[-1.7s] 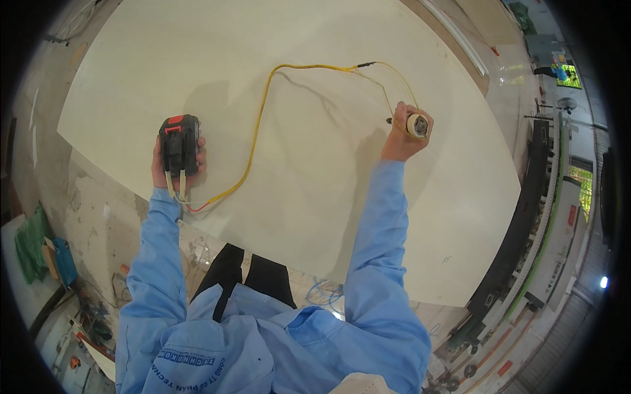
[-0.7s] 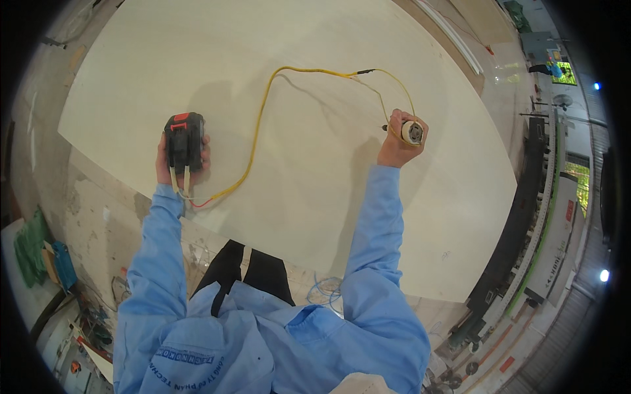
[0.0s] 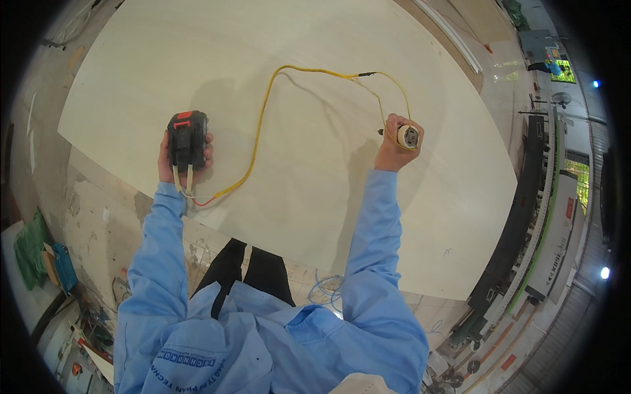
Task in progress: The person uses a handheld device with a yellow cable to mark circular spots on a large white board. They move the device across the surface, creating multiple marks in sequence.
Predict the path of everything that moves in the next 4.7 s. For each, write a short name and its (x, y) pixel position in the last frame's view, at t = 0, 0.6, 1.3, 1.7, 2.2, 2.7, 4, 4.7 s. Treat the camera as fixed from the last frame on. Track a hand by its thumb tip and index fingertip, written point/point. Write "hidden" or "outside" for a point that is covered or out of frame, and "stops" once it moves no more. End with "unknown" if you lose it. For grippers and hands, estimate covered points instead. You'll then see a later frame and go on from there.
black and red battery pack: (187, 141) (187, 139) (189, 137) (191, 136) (181, 162) (183, 159) (186, 155) (186, 155)
small tape-wrapped motor drill: (402, 136) (402, 146) (393, 157) (386, 164) (383, 167) (378, 176) (369, 204) (369, 221)
yellow cable: (271, 84) (271, 86) (272, 88) (272, 88) (258, 95) (264, 94) (270, 110) (275, 119)
left hand: (169, 129)/(205, 120) (168, 129)/(204, 119) (168, 127)/(205, 117) (170, 126)/(206, 117) (160, 153)/(196, 142) (162, 148)/(200, 138) (167, 145)/(203, 136) (167, 143)/(204, 134)
right hand: (390, 117)/(401, 121) (389, 125)/(401, 131) (378, 139)/(391, 143) (375, 145)/(387, 149) (372, 149)/(383, 153) (367, 157)/(379, 162) (357, 183)/(368, 188) (358, 201)/(368, 206)

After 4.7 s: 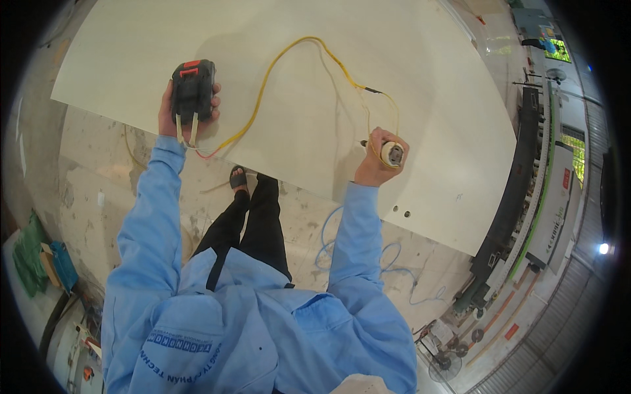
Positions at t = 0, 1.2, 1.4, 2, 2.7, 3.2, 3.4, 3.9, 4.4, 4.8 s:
black and red battery pack: (192, 92) (194, 89) (193, 88) (195, 87) (192, 89) (246, 88) (328, 83) (344, 85) (345, 95) (349, 103)
small tape-wrapped motor drill: (386, 152) (369, 178) (371, 182) (374, 202) (430, 247) (529, 242) (533, 194) (513, 114) (498, 78) (496, 75)
yellow cable: (290, 47) (304, 64) (302, 63) (309, 79) (355, 134) (434, 180) (462, 148) (452, 103) (440, 80) (438, 83)
left hand: (173, 79)/(212, 70) (174, 77)/(213, 68) (174, 77)/(212, 68) (173, 77)/(214, 68) (172, 80)/(207, 69) (225, 78)/(259, 72) (313, 66)/(341, 72) (335, 68)/(352, 79) (335, 76)/(351, 87) (334, 84)/(352, 93)
right hand: (374, 131)/(384, 137) (358, 158)/(369, 162) (358, 163)/(371, 167) (359, 180)/(372, 184) (422, 221)/(436, 231) (537, 224)/(536, 234) (540, 183)/(538, 187) (512, 100)/(514, 107) (496, 67)/(499, 71) (492, 63)/(493, 65)

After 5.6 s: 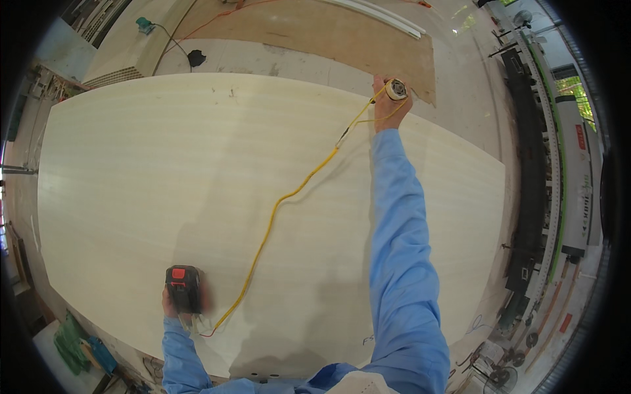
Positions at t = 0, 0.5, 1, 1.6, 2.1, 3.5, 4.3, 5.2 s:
black and red battery pack: (184, 290) (184, 289) (185, 287) (186, 285) (187, 311) (192, 323) (188, 319) (189, 318)
small tape-wrapped motor drill: (391, 92) (392, 100) (388, 112) (400, 134) (389, 145) (387, 165) (386, 194) (386, 224)
yellow cable: (276, 207) (273, 209) (262, 211) (258, 212) (248, 234) (253, 258) (243, 258) (238, 264)
left hand: (162, 285)/(193, 276) (162, 284)/(191, 273) (163, 282)/(193, 271) (164, 279)/(194, 269) (165, 308)/(193, 296) (173, 323)/(192, 305) stops
right hand: (376, 78)/(384, 82) (375, 85)/(386, 89) (374, 96)/(384, 99) (380, 116)/(392, 120) (372, 128)/(385, 131) (370, 148)/(382, 150) (367, 179)/(379, 181) (367, 210)/(379, 211)

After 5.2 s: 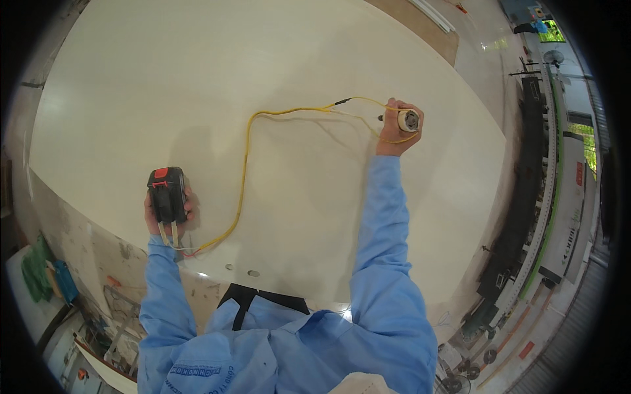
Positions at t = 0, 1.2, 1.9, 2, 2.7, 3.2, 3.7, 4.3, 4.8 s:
black and red battery pack: (168, 195) (170, 193) (169, 206) (167, 203) (167, 200) (168, 203) (168, 202) (169, 202) (152, 201)
small tape-wrapped motor drill: (403, 120) (392, 151) (392, 152) (390, 152) (389, 175) (384, 181) (384, 198) (372, 216) (373, 227)
yellow cable: (252, 118) (251, 131) (245, 128) (245, 129) (244, 143) (248, 141) (254, 147) (260, 155) (271, 164)
left hand: (148, 192)/(176, 176) (150, 189)/(180, 174) (149, 201)/(178, 184) (147, 202)/(175, 183) (148, 198)/(178, 182) (150, 201)/(177, 183) (151, 200)/(178, 183) (151, 200)/(179, 182) (134, 203)/(159, 180)
right hand: (388, 102)/(398, 107) (380, 135)/(390, 140) (379, 134)/(388, 140) (378, 134)/(386, 140) (374, 157)/(385, 162) (370, 163)/(380, 167) (371, 180)/(381, 184) (360, 196)/(371, 201) (363, 209)/(370, 213)

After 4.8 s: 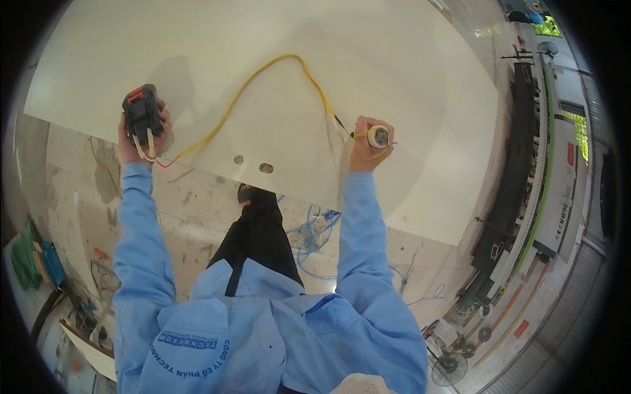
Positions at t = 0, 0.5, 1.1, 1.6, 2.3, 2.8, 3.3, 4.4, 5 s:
black and red battery pack: (143, 113) (140, 111) (139, 111) (138, 110) (137, 109) (136, 108) (136, 107) (181, 88) (349, 57)
small tape-wrapped motor drill: (374, 137) (375, 143) (376, 161) (372, 177) (358, 191) (358, 205) (358, 209) (501, 273) (520, 150)
yellow cable: (271, 62) (266, 68) (265, 79) (269, 87) (270, 93) (271, 103) (273, 107) (395, 187) (446, 130)
left hand: (125, 115)/(154, 93) (122, 116)/(150, 91) (121, 114)/(149, 90) (119, 114)/(147, 89) (119, 114)/(146, 89) (119, 114)/(146, 88) (118, 111)/(146, 87) (163, 82)/(192, 69) (341, 42)/(357, 49)
right hand: (362, 118)/(370, 121) (363, 128)/(371, 130) (362, 143)/(370, 146) (356, 158)/(367, 162) (346, 174)/(356, 176) (342, 188)/(354, 190) (342, 193)/(355, 195) (513, 263)/(510, 269) (526, 141)/(524, 144)

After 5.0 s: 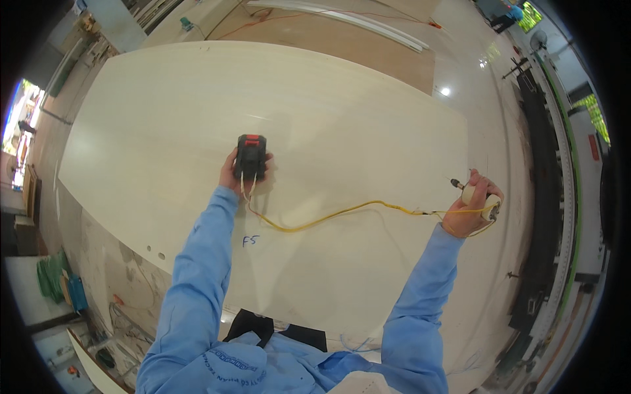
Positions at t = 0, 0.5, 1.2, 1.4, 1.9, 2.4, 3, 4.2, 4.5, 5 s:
small tape-wrapped motor drill: (479, 199) (440, 104) (399, 73) (398, 73) (397, 77) (398, 83) (400, 92) (396, 114) (396, 117) (396, 129)
yellow cable: (340, 213) (345, 189) (337, 166) (337, 167) (336, 166) (333, 171) (329, 176) (322, 186) (319, 189) (314, 197)
left hand: (235, 147)/(261, 146) (236, 150)/(262, 154) (230, 155)/(257, 159) (230, 156)/(257, 160) (231, 154)/(260, 158) (232, 152)/(260, 158) (234, 152)/(261, 157) (236, 147)/(263, 150) stops
right hand: (485, 180)/(486, 187) (431, 90)/(438, 94) (388, 63)/(394, 68) (385, 67)/(393, 72) (386, 68)/(391, 72) (385, 73)/(393, 77) (386, 83)/(395, 86) (383, 104)/(392, 105) (382, 106)/(390, 108) (383, 117)/(392, 119)

